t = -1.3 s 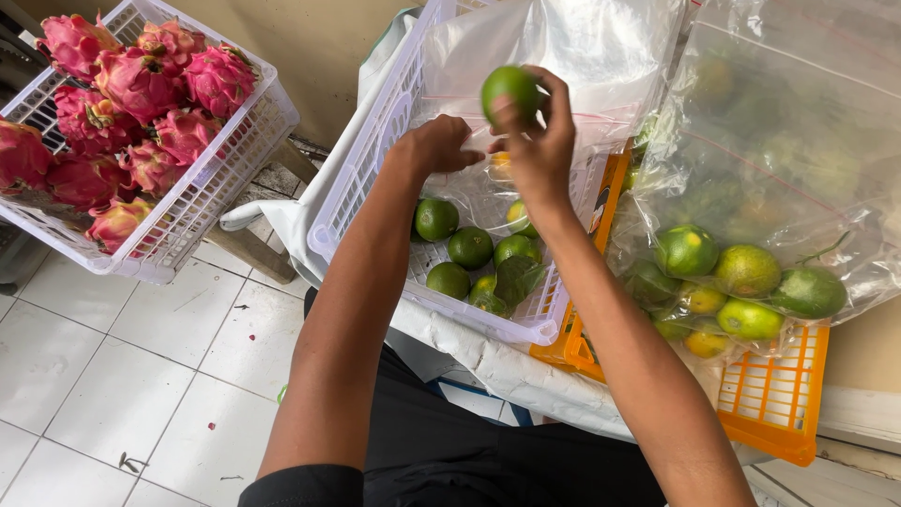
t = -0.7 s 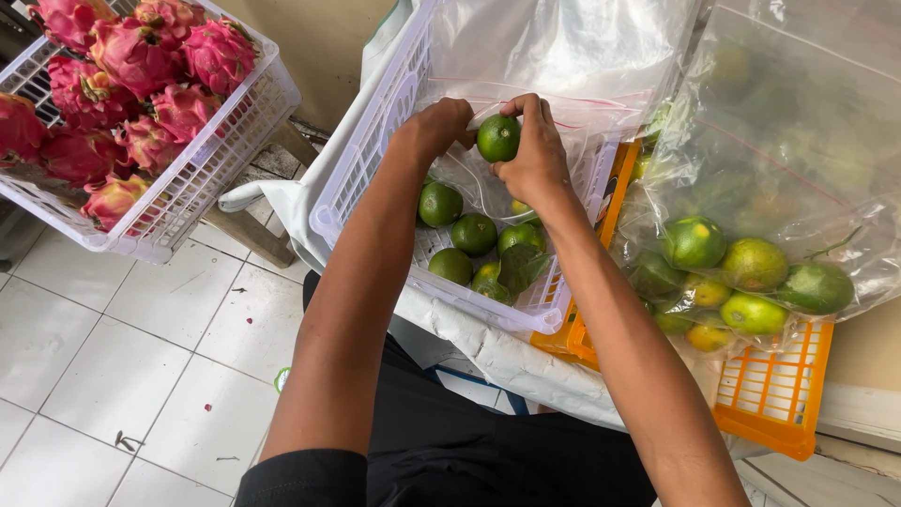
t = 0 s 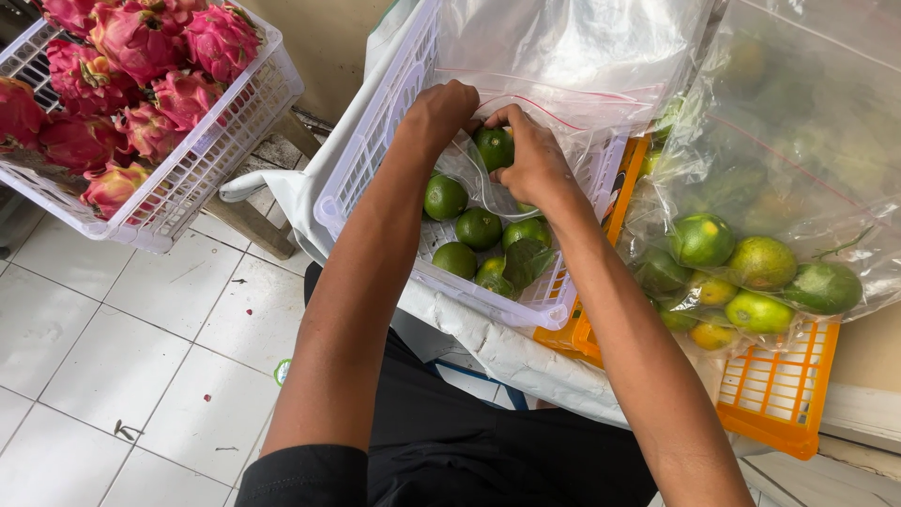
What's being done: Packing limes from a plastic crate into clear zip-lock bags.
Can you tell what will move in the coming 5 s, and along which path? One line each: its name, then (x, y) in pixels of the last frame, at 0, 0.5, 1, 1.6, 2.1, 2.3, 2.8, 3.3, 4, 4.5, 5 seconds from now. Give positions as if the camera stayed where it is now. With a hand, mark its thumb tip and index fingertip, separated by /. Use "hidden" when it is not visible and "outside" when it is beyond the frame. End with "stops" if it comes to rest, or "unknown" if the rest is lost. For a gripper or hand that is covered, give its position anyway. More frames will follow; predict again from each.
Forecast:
green lime: (493, 148) (492, 142) (487, 154) (487, 153) (490, 158) (489, 155) (488, 167) (496, 166) (506, 165) stops
dark green lime: (477, 228) (477, 228) (477, 228) (477, 228) (477, 228) (477, 228) (477, 228) (477, 228) (474, 215) (555, 107) (558, 126)
clear zip-lock bag: (481, 175) (484, 176) (487, 179) (481, 177) (484, 183) (481, 179) (479, 179) (499, 161) (506, 153) (500, 176) (499, 178)
left hand: (464, 124)/(454, 121) (472, 126)/(455, 119) (460, 118)/(457, 129) (456, 120)/(458, 136) (474, 119)/(458, 141) (480, 123)/(457, 144) (497, 138)/(460, 149) (497, 172)/(459, 141) (442, 161)/(465, 131) (448, 165)/(465, 146) (506, 147)/(467, 146)
right hand: (493, 179)/(492, 127) (485, 163)/(500, 124) (467, 174)/(501, 143) (482, 150)/(502, 151) (467, 158)/(496, 151) (473, 145)/(487, 146) (489, 151)/(506, 154) (429, 211)/(435, 204) (455, 246)/(495, 229) (537, 75)/(538, 75) (569, 66)/(556, 94)

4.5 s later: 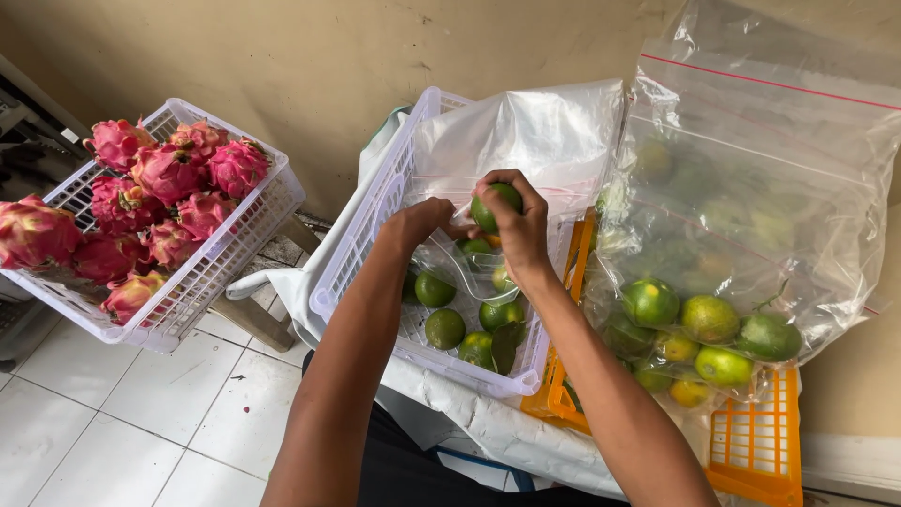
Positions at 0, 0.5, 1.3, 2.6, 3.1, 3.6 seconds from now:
dark green lime: (496, 207) (502, 219) (501, 207) (449, 237) (438, 245) (441, 246)
clear zip-lock bag: (474, 259) (473, 261) (471, 264) (453, 272) stops
left hand: (428, 253)/(441, 236) (475, 235)/(443, 236) (481, 238)/(442, 238) (407, 246)/(406, 229) (422, 227)/(413, 224) (446, 225)/(424, 196)
right hand: (478, 186)/(480, 184) (503, 176)/(497, 196) (485, 175)/(493, 182) (450, 263)/(431, 218) (458, 268)/(430, 227) (450, 266)/(438, 228)

